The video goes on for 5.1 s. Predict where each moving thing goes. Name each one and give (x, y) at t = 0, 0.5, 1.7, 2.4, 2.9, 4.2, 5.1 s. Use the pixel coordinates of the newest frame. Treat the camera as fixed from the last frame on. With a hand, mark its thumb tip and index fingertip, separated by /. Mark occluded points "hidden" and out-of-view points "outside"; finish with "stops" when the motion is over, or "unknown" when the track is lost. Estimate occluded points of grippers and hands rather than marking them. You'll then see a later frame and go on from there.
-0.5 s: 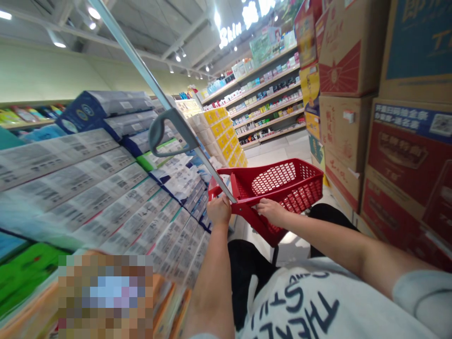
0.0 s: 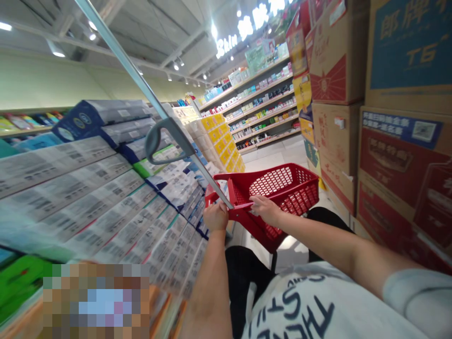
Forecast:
small white cleaning cloth: (252, 202) (255, 205) (253, 209) (252, 207) (263, 204) (263, 208) (260, 209)
left hand: (221, 203)/(222, 209) (222, 203)/(223, 210) (242, 202)/(242, 207) stops
right hand: (255, 209)/(254, 211) (256, 209)/(251, 208) (256, 209)/(251, 201) (256, 208)/(251, 202) (263, 204)/(258, 199) stops

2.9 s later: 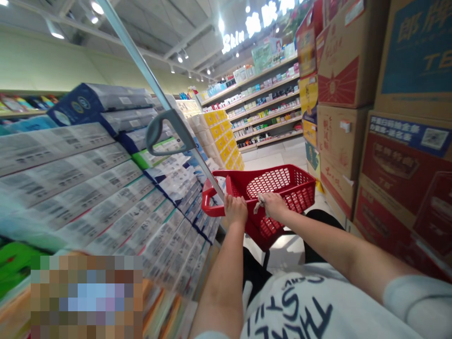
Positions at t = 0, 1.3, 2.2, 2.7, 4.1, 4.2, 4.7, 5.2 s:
small white cleaning cloth: (262, 202) (262, 207) (259, 208) (258, 211) (250, 209) (252, 210) (263, 209) (252, 214)
right hand: (263, 203)/(258, 197) (264, 203)/(258, 196) (263, 203)/(256, 197) (262, 204)/(255, 197) (255, 207)/(248, 199) (259, 206)/(250, 198) (266, 204)/(258, 196) (256, 206)/(248, 198)

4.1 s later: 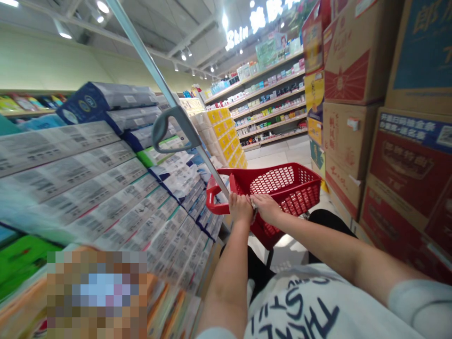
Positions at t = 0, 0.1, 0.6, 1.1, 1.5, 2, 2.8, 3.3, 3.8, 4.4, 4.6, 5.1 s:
small white cleaning cloth: (254, 207) (256, 209) (267, 208) (255, 212) (256, 212) (257, 209) (261, 207) (256, 208) (271, 207) (264, 212) (273, 213) (272, 211)
left hand: (248, 196)/(248, 200) (248, 197)/(248, 200) (248, 196)/(247, 200) (248, 196)/(248, 200) (248, 195)/(248, 200) (248, 196)/(250, 200) (248, 195)/(247, 200) (249, 196)/(248, 200) (257, 198)/(254, 201) stops
right hand: (259, 205)/(251, 197) (262, 204)/(254, 196) (270, 202)/(262, 194) (260, 204)/(252, 196) (261, 205)/(254, 197) (264, 202)/(258, 197) (263, 199)/(258, 196) (260, 207)/(255, 195) (273, 202)/(263, 194) (268, 209)/(260, 205) (277, 210)/(271, 208) (278, 209)/(275, 208)

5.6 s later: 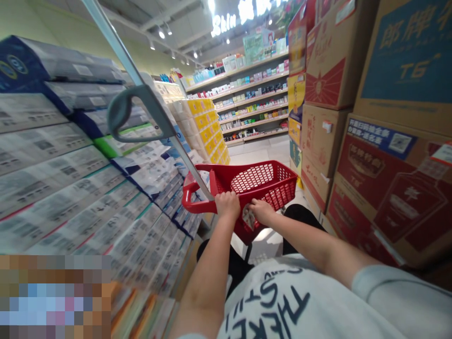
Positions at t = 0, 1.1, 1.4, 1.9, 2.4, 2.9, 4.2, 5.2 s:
small white cleaning cloth: (248, 215) (248, 200) (255, 198) (256, 196) (250, 198) (258, 199) (253, 201) (248, 197)
right hand: (251, 212)/(248, 210) (251, 201)/(247, 196) (259, 199)/(255, 196) (261, 198)/(255, 196) (256, 200)/(250, 197) (260, 200)/(257, 197) (256, 202)/(254, 202) (250, 197)/(246, 194)

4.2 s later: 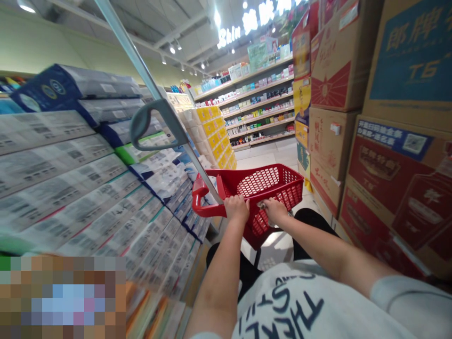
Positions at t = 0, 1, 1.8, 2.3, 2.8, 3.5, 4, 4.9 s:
right hand: (265, 206)/(263, 206) (259, 201)/(254, 198) (261, 198)/(259, 199) (264, 198)/(261, 197) (260, 199)/(258, 200) (259, 200)/(256, 200) (258, 202)/(255, 199) (267, 199)/(265, 194)

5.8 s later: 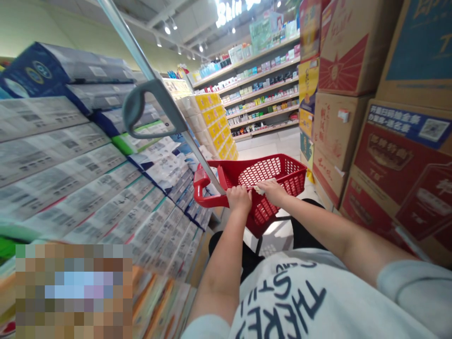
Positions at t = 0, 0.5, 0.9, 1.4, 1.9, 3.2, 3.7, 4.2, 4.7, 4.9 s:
small white cleaning cloth: (258, 189) (254, 191) (267, 186) (269, 186) (269, 178) (265, 187) (269, 186) (268, 189) (268, 188) (273, 187)
left hand: (251, 191)/(245, 191) (250, 192)/(245, 192) (251, 191)/(245, 191) (251, 189)/(245, 190) (252, 182)/(246, 183) (239, 186)/(234, 191) (251, 190)/(247, 191) stops
right hand: (267, 192)/(256, 187) (260, 192)/(253, 190) (272, 189)/(264, 185) (275, 189)/(266, 185) (275, 180)/(267, 178) (274, 190)/(265, 186) (273, 189)/(266, 186) (274, 190)/(266, 187) (276, 191)/(266, 187) (279, 189)/(272, 187)

